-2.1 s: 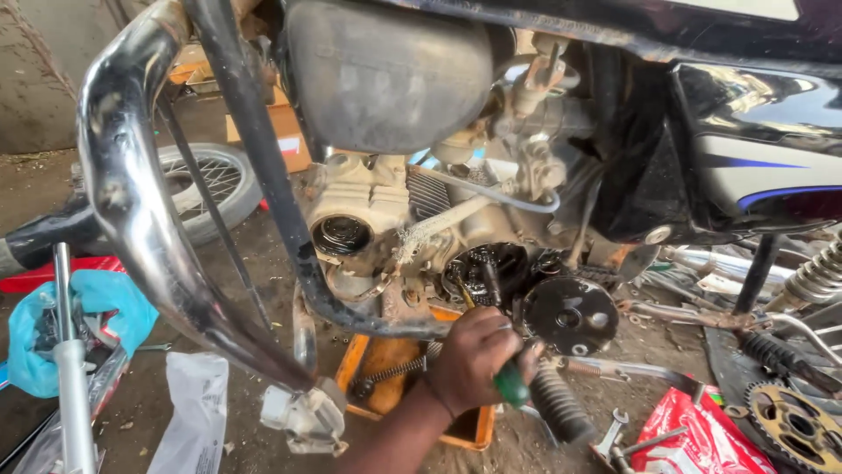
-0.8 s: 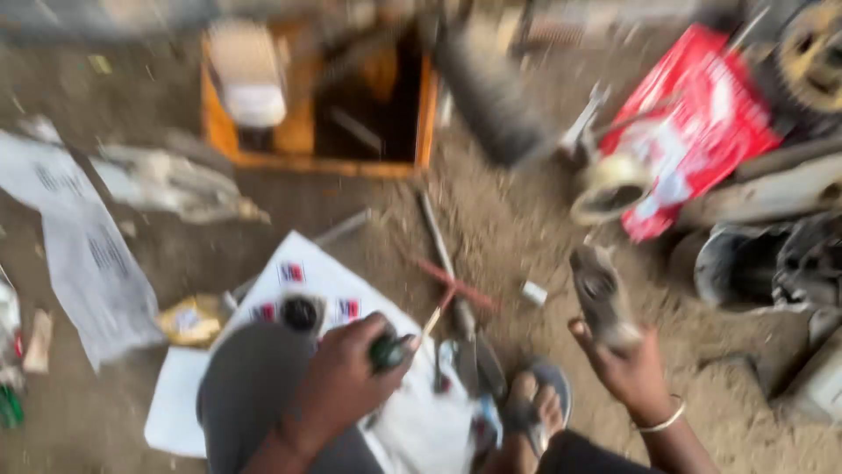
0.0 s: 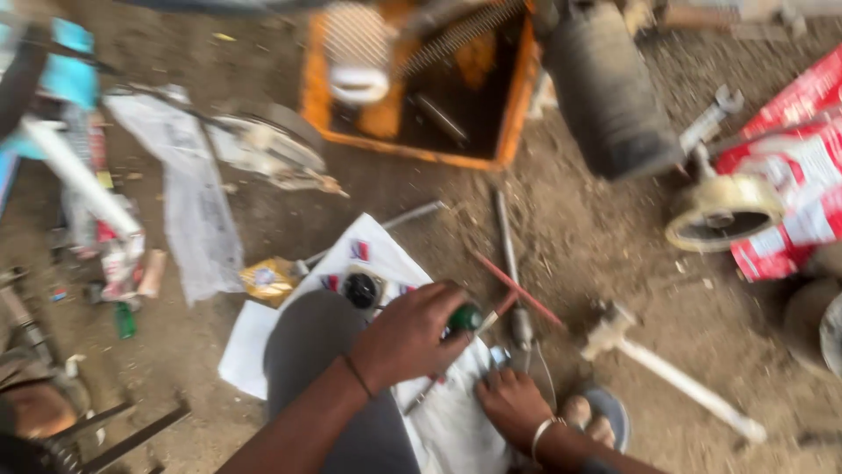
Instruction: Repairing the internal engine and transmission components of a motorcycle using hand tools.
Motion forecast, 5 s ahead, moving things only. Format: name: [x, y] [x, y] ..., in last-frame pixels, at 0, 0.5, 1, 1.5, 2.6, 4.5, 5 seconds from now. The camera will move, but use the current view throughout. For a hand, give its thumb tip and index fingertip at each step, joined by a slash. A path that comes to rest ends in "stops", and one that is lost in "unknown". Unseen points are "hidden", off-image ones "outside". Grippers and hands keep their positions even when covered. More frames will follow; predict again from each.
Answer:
green-handled screwdriver: [463, 320] [231, 459] [323, 340] [334, 327] [319, 356] [319, 356] hidden
small dark bolt: hidden hidden [414, 327] [396, 314] [396, 314] hidden hidden
left hand: [464, 334]/[463, 305] [232, 436]/[214, 425] [325, 353]/[311, 338] [333, 342]/[318, 321] [379, 345]/[373, 340] unknown
right hand: [494, 402]/[489, 391] [527, 360]/[520, 352] [411, 310]/[411, 307] [508, 392]/[509, 380] [493, 413]/[495, 403] [536, 376]/[542, 367] [618, 237]/[619, 197]

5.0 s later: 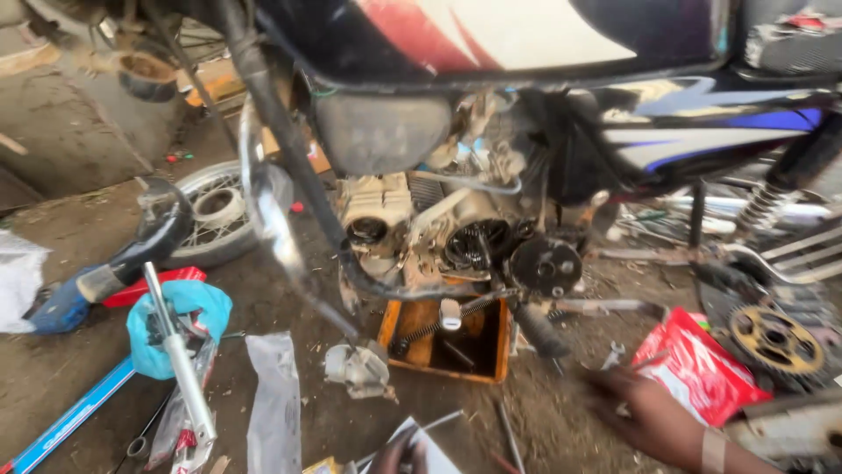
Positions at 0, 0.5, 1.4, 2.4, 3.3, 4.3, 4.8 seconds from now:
small black round roller: hidden hidden hidden hidden [480, 262] outside outside
left hand: [436, 417]/[430, 402] [479, 259]/[465, 252] [486, 271]/[464, 262] [488, 275]/[493, 271] [490, 268]/[469, 262] outside [309, 448]/[316, 472]
right hand: [595, 413]/[587, 391] [534, 363]/[528, 352] [533, 377]/[524, 360] [525, 374]/[517, 356] [518, 370]/[514, 359] [564, 400]/[555, 368] outside

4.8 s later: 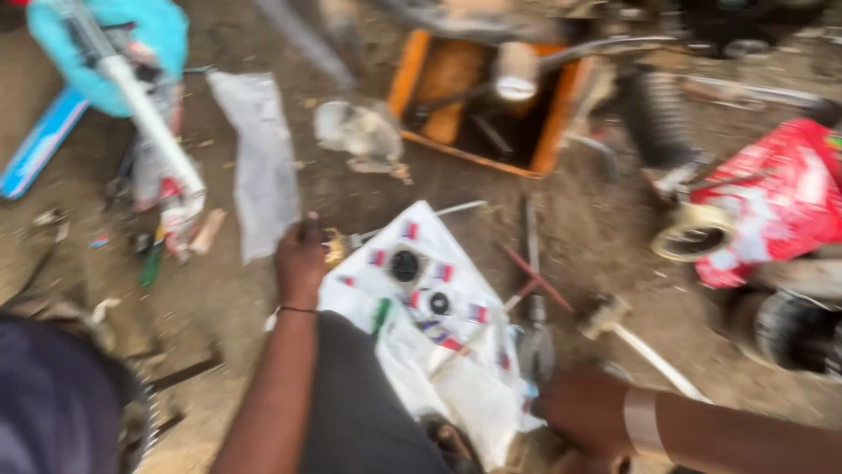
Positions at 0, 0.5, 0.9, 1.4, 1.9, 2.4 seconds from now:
green-handled screwdriver: [379, 323] [442, 236] [566, 66] [582, 47] [583, 34] [622, 41]
left hand: [321, 213]/[331, 235] [304, 296]/[297, 292] [260, 118]/[164, 64] outside outside outside

